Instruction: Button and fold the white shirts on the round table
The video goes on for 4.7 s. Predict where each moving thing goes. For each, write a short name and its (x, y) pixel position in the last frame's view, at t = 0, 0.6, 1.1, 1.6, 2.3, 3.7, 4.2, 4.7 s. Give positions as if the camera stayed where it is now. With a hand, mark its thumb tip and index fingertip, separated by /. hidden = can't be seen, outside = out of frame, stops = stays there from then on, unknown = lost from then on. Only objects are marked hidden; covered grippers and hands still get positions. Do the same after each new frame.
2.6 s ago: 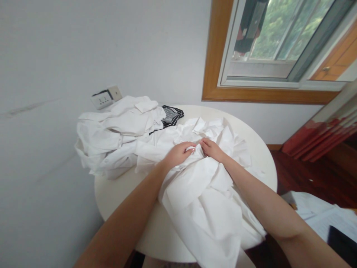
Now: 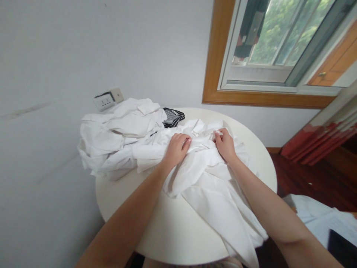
white button-up shirt: (204, 167) (203, 171) (205, 171) (203, 172) (202, 173) (202, 174) (202, 174) (202, 177)
left hand: (190, 141)/(191, 141) (198, 146)/(197, 153) (203, 147)/(196, 156) (191, 138)/(192, 138) (194, 147)/(197, 143) (192, 146)/(195, 145) (194, 148)/(194, 149) (195, 151)/(194, 153)
right hand: (215, 132)/(216, 133) (205, 142)/(201, 134) (203, 140)/(202, 143) (203, 138)/(202, 142) (201, 141)/(202, 144) (202, 141)/(200, 141) (196, 152)/(192, 147) (196, 153)/(195, 151)

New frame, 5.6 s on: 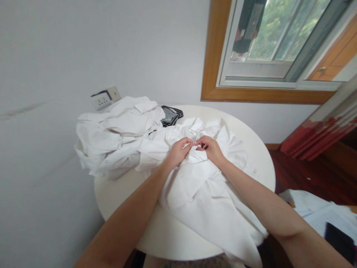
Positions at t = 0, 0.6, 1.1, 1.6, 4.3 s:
white button-up shirt: (201, 175) (199, 157) (199, 159) (202, 162) (127, 124)
right hand: (196, 147)/(196, 148) (249, 123)/(252, 127) (226, 131)/(227, 129) (221, 143)/(225, 140) (217, 141)/(215, 141)

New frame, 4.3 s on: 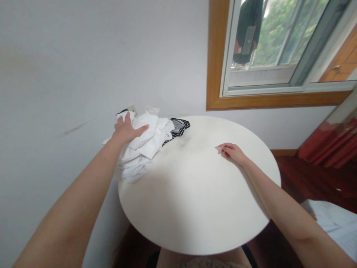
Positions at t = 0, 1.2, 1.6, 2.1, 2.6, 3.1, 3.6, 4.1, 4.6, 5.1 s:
white button-up shirt: (144, 136) (138, 135) (138, 135) (138, 135) (138, 135) (138, 135) (140, 138) (139, 133) (130, 103) (197, 163)
left hand: (149, 124)/(132, 115) (196, 159)/(192, 150) unknown
right hand: (220, 147)/(219, 148) (209, 159)/(210, 152) (209, 159)/(210, 152) (209, 159)/(210, 152) (209, 159)/(210, 152) (209, 158)/(210, 152) (209, 158)/(210, 152) (209, 158)/(210, 152) (209, 159)/(210, 152) (213, 160)/(212, 152)

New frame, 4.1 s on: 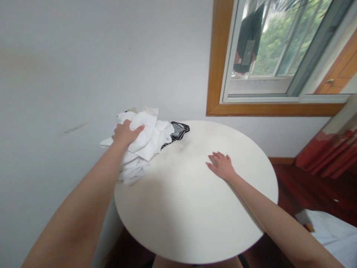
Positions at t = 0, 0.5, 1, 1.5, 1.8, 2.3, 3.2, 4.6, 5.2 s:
white button-up shirt: (139, 136) (134, 105) (195, 168) (202, 174) (202, 172) (207, 160) (204, 150) (203, 156) (188, 150)
left hand: (144, 127)/(129, 125) (133, 103)/(113, 97) (198, 158)/(192, 155) (193, 161)/(196, 154) (186, 155)/(185, 147) (182, 155)/(181, 149) (187, 158)/(184, 146) (184, 172)/(183, 160) (156, 135)/(160, 129)
right hand: (208, 163)/(209, 157) (208, 163)/(209, 157) (212, 165)/(211, 157) (220, 155)/(219, 157) (225, 148)/(219, 157) (231, 144)/(226, 146) (222, 148)/(220, 148) (210, 199)/(203, 193) (207, 143)/(211, 137)

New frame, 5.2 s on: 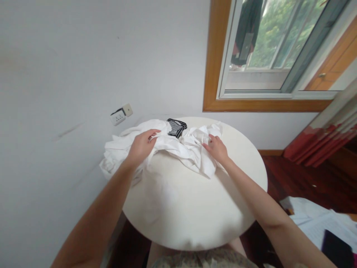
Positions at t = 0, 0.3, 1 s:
left hand: (156, 138)/(159, 132) (146, 122)/(148, 120) (194, 166)/(183, 173)
right hand: (205, 144)/(208, 137) (213, 135)/(213, 137) (214, 142)/(214, 145)

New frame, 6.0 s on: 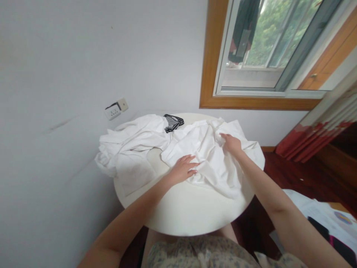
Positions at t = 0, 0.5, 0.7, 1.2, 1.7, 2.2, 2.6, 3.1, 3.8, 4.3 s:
white button-up shirt: (204, 155) (202, 153) (202, 152) (201, 152) (203, 156) (201, 156) (201, 155) (205, 165) (202, 170) (202, 171)
left hand: (196, 173)/(199, 165) (188, 160)/(189, 154) (191, 164)/(189, 151) (187, 163)/(185, 151) (184, 158)/(186, 156) (182, 159)/(183, 160) (179, 156)/(177, 159) (204, 172)/(202, 161) (196, 165)/(193, 166) (192, 148)/(190, 142)
right hand: (226, 146)/(220, 136) (221, 138)/(223, 137) (224, 126)/(223, 126) (213, 173)/(207, 168) (239, 165)/(238, 169) (204, 152)/(203, 144) (207, 153)/(207, 146) (207, 150)/(203, 143) (201, 148)/(201, 142) (209, 144)/(205, 142)

